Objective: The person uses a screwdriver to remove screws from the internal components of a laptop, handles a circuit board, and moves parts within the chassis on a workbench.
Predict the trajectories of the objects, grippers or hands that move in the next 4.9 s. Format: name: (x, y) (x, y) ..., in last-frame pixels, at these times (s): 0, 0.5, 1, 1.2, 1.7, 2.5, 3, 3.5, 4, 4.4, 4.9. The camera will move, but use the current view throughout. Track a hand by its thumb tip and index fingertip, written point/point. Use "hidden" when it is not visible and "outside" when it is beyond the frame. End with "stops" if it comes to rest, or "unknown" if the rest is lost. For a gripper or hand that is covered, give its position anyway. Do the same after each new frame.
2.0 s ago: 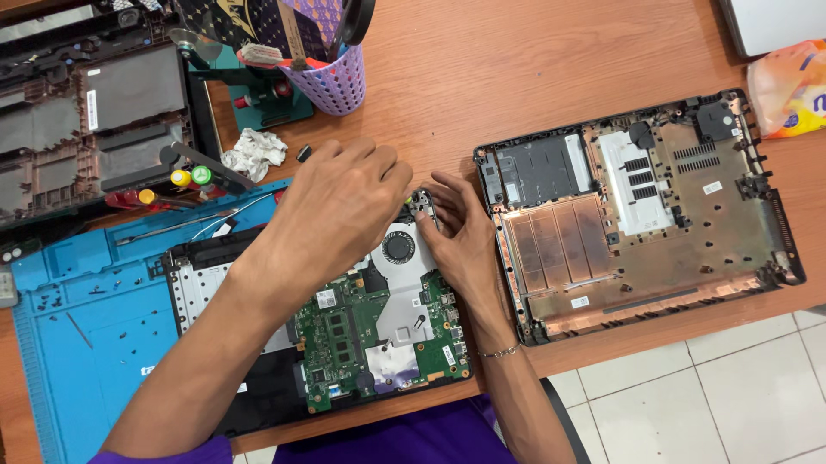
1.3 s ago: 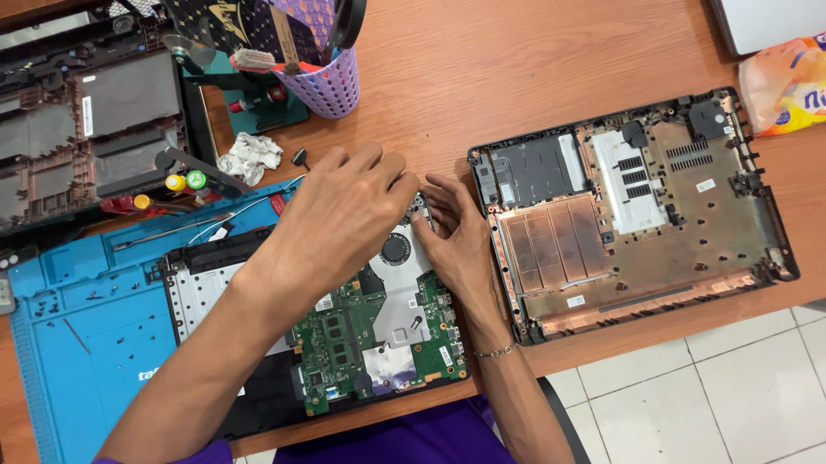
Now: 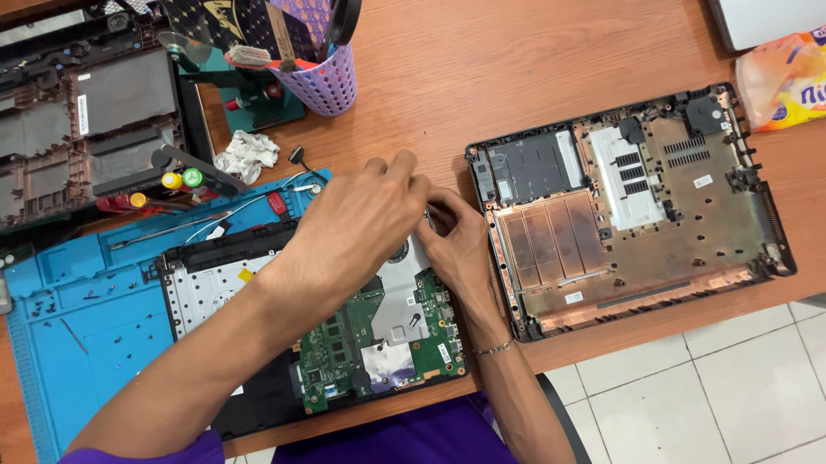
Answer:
left hand: (377, 216)/(390, 189) (390, 211)/(396, 195) (385, 209)/(387, 196) (395, 209)/(397, 197) (398, 203)/(391, 196) (408, 214)/(414, 195) (408, 200)/(412, 186) (406, 200)/(400, 194) (409, 187)/(402, 178) (411, 191)/(407, 180) (406, 195)/(406, 188)
right hand: (410, 212)/(416, 193) (409, 216)/(418, 194) (410, 216)/(421, 193) (410, 216)/(421, 194) (410, 219)/(422, 194) (414, 220)/(422, 193) (420, 214)/(429, 189) (440, 218)/(432, 186) (441, 220)/(432, 185) (439, 219)/(433, 187) (425, 217)/(435, 187)

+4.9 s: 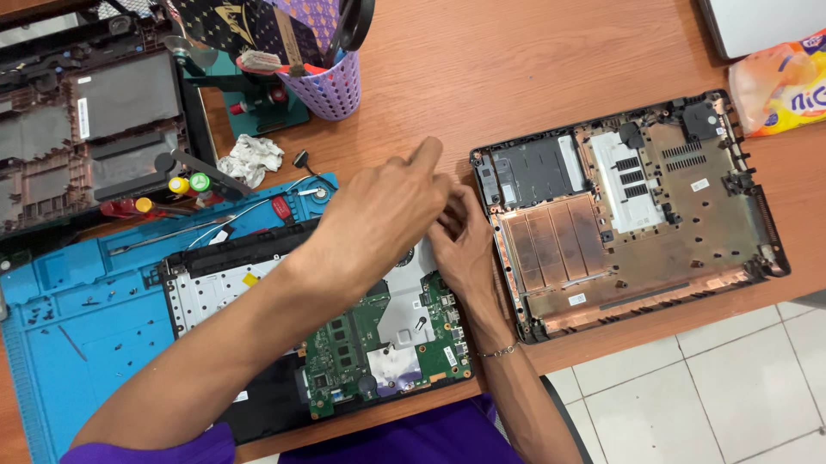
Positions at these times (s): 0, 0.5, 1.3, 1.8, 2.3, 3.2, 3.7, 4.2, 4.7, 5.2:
lime green screwdriver: hidden hidden (97, 367) (42, 413) (11, 398) (33, 382) (32, 382) (31, 383) (30, 397) (126, 412)
tiny black screw: hidden hidden hidden hidden hidden hidden hidden hidden (105, 338) (241, 351)
left hand: (412, 196)/(412, 188) (392, 200)/(398, 185) (89, 375)/(80, 373) (35, 418)/(42, 417) outside/(8, 408) (25, 390)/(28, 391) (21, 391)/(26, 391) (19, 392)/(26, 392) (23, 404)/(18, 404) (119, 415)/(105, 410)
right hand: (428, 217)/(437, 188) (426, 224)/(426, 196) (189, 333)/(188, 321) (114, 366)/(110, 355) (131, 321)/(119, 314) (120, 310)/(109, 302) (128, 310)/(110, 299) (139, 319)/(127, 312) (123, 346)/(113, 341) (240, 351)/(261, 332)

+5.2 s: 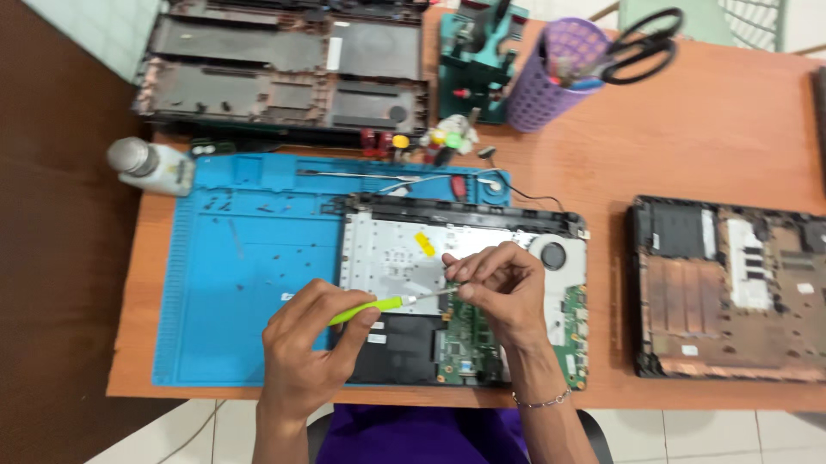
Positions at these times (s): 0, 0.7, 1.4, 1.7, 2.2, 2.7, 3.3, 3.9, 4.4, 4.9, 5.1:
lime green screwdriver: (383, 305) (517, 297) (604, 219) (602, 217) hidden hidden hidden hidden hidden hidden hidden
tiny black screw: (458, 290) (565, 291) hidden hidden hidden hidden hidden hidden hidden hidden hidden
left hand: (376, 306)/(367, 297) (511, 303)/(504, 292) (602, 225)/(594, 212) (599, 224)/(590, 212) (585, 221)/(599, 214) (595, 215)/(602, 210) (598, 222)/(606, 213) (589, 224)/(598, 213) (600, 228)/(610, 221) (593, 231)/(597, 222) (609, 231)/(609, 217)
right hand: (459, 290)/(481, 280) (562, 300)/(577, 289) (579, 242)/(598, 215) (578, 239)/(591, 218) (580, 238)/(593, 217) (583, 238)/(594, 217) (580, 234)/(590, 219) (578, 239)/(589, 221) (574, 242)/(588, 223) stops

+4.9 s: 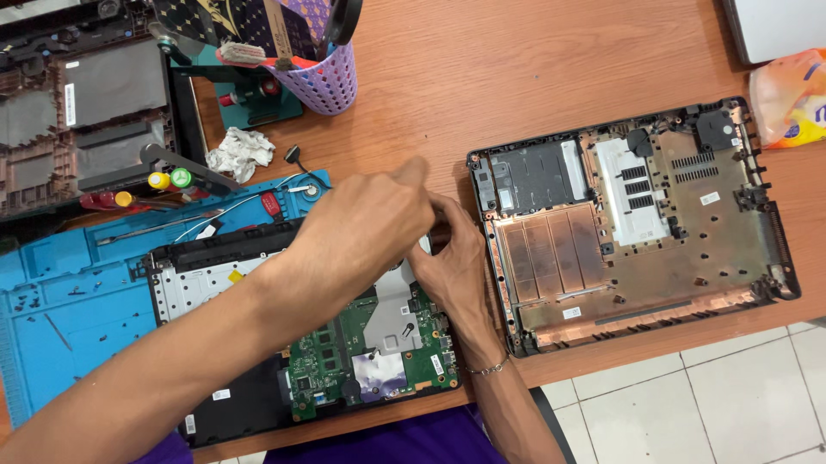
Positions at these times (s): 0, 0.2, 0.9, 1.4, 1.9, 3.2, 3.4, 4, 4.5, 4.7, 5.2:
lime green screwdriver: hidden hidden hidden hidden hidden hidden (250, 244) (39, 401) outside outside outside
left hand: (387, 220)/(388, 209) (406, 214)/(403, 197) (415, 205)/(422, 183) (410, 210)/(412, 194) (399, 206)/(394, 195) (356, 203)/(339, 194) (244, 256)/(230, 243) (32, 412)/(36, 403) outside outside outside
right hand: (401, 230)/(422, 195) (402, 231)/(421, 197) (397, 231)/(422, 202) (396, 230)/(424, 202) (399, 229)/(427, 197) (397, 236)/(421, 192) (359, 262)/(372, 214) (109, 368)/(108, 357) (111, 326)/(77, 321) (108, 325)/(83, 321) (88, 332)/(70, 320)

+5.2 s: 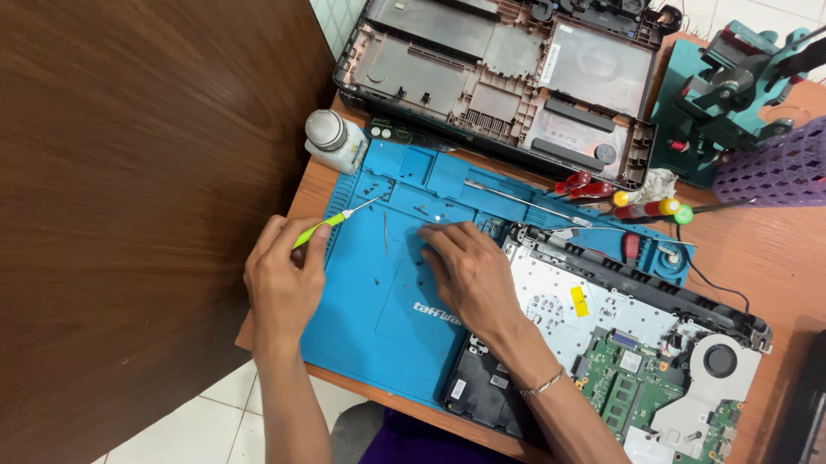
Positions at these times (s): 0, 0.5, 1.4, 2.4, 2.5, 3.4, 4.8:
lime green screwdriver: (328, 223) (318, 229) (398, 291) (601, 353) (646, 363) (811, 352) (818, 361)
tiny black screw: hidden hidden (461, 273) (605, 341) (634, 346) hidden hidden
left hand: (326, 227)/(323, 224) (315, 232)/(310, 232) (391, 292)/(382, 285) (594, 367)/(594, 344) (646, 374)/(636, 354) (807, 358)/(799, 341) (817, 365)/(807, 345)
right hand: (428, 254)/(423, 235) (428, 259)/(426, 230) (459, 282)/(454, 272) (612, 352)/(608, 330) (642, 360)/(639, 337) (735, 348)/(770, 322) (750, 348)/(752, 337)

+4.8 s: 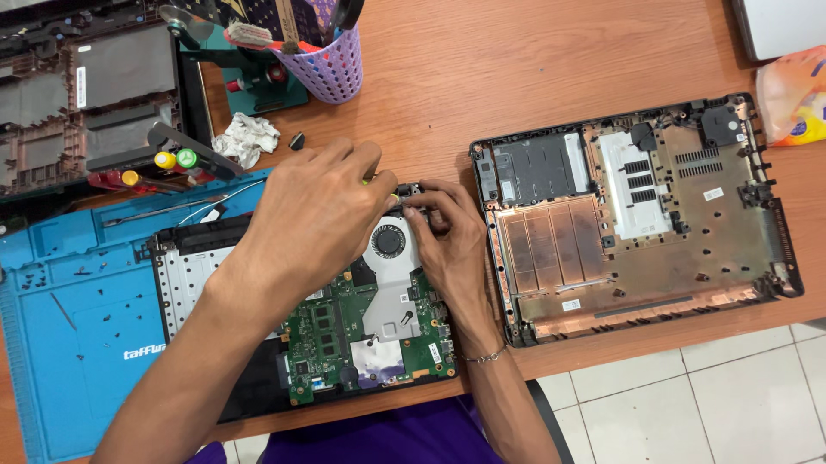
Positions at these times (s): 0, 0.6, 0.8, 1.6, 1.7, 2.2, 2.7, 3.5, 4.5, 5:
left hand: (389, 206)/(375, 194) (387, 209)/(374, 197) (369, 209)/(379, 195) (373, 209)/(380, 194) (372, 210)/(381, 194) (383, 212)/(399, 192) (386, 213)/(389, 199) (399, 215)/(400, 201) (412, 212)/(411, 198) (414, 216)/(414, 203)
right hand: (406, 210)/(409, 199) (404, 211)/(409, 199) (405, 213)/(407, 201) (395, 225)/(420, 180) (396, 224)/(421, 180) (394, 225)/(421, 181) (401, 222)/(424, 183) (406, 228)/(426, 188) (436, 225)/(437, 184) (450, 228)/(441, 187)

